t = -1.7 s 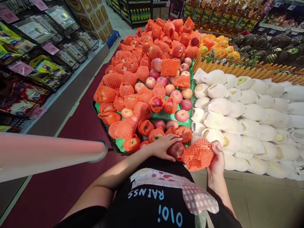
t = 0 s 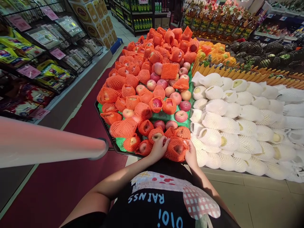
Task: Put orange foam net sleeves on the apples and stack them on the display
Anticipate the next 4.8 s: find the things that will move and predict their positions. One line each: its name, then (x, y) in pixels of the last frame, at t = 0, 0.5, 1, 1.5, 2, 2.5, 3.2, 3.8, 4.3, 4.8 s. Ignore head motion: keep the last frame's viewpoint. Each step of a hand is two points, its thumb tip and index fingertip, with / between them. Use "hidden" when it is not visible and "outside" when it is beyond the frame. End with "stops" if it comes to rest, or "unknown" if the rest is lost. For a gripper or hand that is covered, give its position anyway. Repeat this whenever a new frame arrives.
dark red apple: (177, 149) (191, 144) (192, 153) (182, 153) (181, 156) (198, 163) (220, 171) (184, 112) (181, 116) (181, 116)
orange foam net sleeve: (177, 149) (187, 146) (190, 151) (184, 153) (183, 155) (199, 162) (219, 170) (184, 112) (181, 116) (181, 116)
pink-red apple: (181, 117) (181, 117) (181, 117) (181, 117) (181, 117) (181, 117) (183, 114) (160, 138) (142, 141) (145, 138)
left hand: (171, 138)/(168, 144) (176, 149)/(174, 137) (180, 155)/(178, 150) (178, 161)/(179, 148) (181, 166)/(182, 142) (199, 152)/(197, 145) (188, 120)/(181, 111) (167, 146)/(161, 129) (147, 148)/(143, 131) (151, 147)/(148, 129)
right hand: (181, 144)/(181, 143) (187, 142)/(184, 138) (194, 144)/(193, 145) (200, 146)/(197, 146) (203, 152)/(201, 143) unknown

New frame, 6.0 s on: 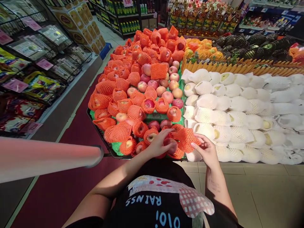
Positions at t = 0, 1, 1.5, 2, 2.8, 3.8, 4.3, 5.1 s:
pink-red apple: (170, 146) (175, 144) (174, 145) (174, 145) (179, 143) (181, 158) (172, 159) (171, 142)
orange foam net sleeve: (184, 137) (198, 141) (188, 169) (177, 152) (177, 144) (182, 153) (175, 155) (176, 142)
left hand: (176, 144)/(176, 133) (186, 137)/(195, 142) (188, 155)/(183, 160) (174, 150)/(168, 152) (172, 140)/(169, 147) (168, 144)/(180, 146) (158, 148)/(172, 150) (128, 119)/(130, 120)
right hand: (191, 143)/(192, 136) (205, 146)/(204, 147) (191, 163)/(184, 153) (183, 146)/(183, 146) (182, 137)/(177, 135) (191, 158)/(184, 140) (180, 169)/(179, 134) (179, 140)/(174, 130)

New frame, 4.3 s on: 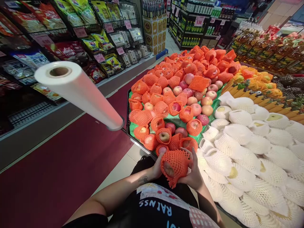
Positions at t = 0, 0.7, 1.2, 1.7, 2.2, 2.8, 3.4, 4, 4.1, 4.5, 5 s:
pink-red apple: (172, 166) (179, 150) (187, 147) (185, 141) (178, 119) (170, 114) (161, 109) stops
orange foam net sleeve: (175, 165) (183, 155) (192, 153) (189, 146) (181, 120) (172, 115) (161, 109) stops
pale pink apple: (153, 114) hidden hidden (148, 105) (145, 118) (145, 123) (143, 123) (144, 122) (143, 123) (153, 128) (175, 153)
orange foam net sleeve: (199, 84) (199, 84) (199, 84) (199, 84) (199, 84) (199, 84) (199, 84) (196, 83) (194, 105) (196, 155) (202, 178)
left hand: (165, 147)/(176, 158) (154, 110)/(154, 112) (153, 109)/(148, 103) (152, 106)/(143, 99) (147, 122)/(140, 110) (146, 127)/(140, 117) (146, 125)/(138, 117) (145, 125)/(140, 114) (146, 125)/(140, 115) (156, 134)/(152, 120) (171, 159)/(180, 148)
right hand: (175, 180)/(191, 148) (188, 152)/(187, 142) (195, 150)/(198, 138) (190, 141)/(190, 129) (174, 116)/(175, 115) (145, 112)/(141, 101) (182, 85)/(193, 78) (194, 87)/(199, 79) (195, 99)/(198, 95) (208, 161)/(203, 162) (199, 174)/(214, 179)

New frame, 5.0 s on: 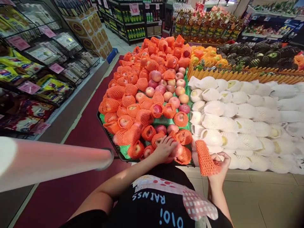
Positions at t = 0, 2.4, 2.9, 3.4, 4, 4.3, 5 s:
pale pink apple: (176, 150) (185, 160) (179, 154) (183, 149) (183, 146) (169, 138) (145, 143)
orange foam net sleeve: (207, 159) (187, 162) (177, 153) (187, 148) (187, 146) (170, 138) (144, 142)
left hand: (176, 158)/(179, 145) (174, 153)/(184, 156) (159, 146)/(171, 146) (139, 127)/(138, 124) (139, 133)/(138, 123) (134, 140)/(132, 130) (133, 143)/(129, 134)
right hand: (204, 159)/(216, 156) (191, 146)/(191, 151) (187, 154)/(186, 142) (189, 151)/(184, 139) (190, 149)/(188, 139) (168, 144)/(171, 127) (137, 126)/(131, 122)

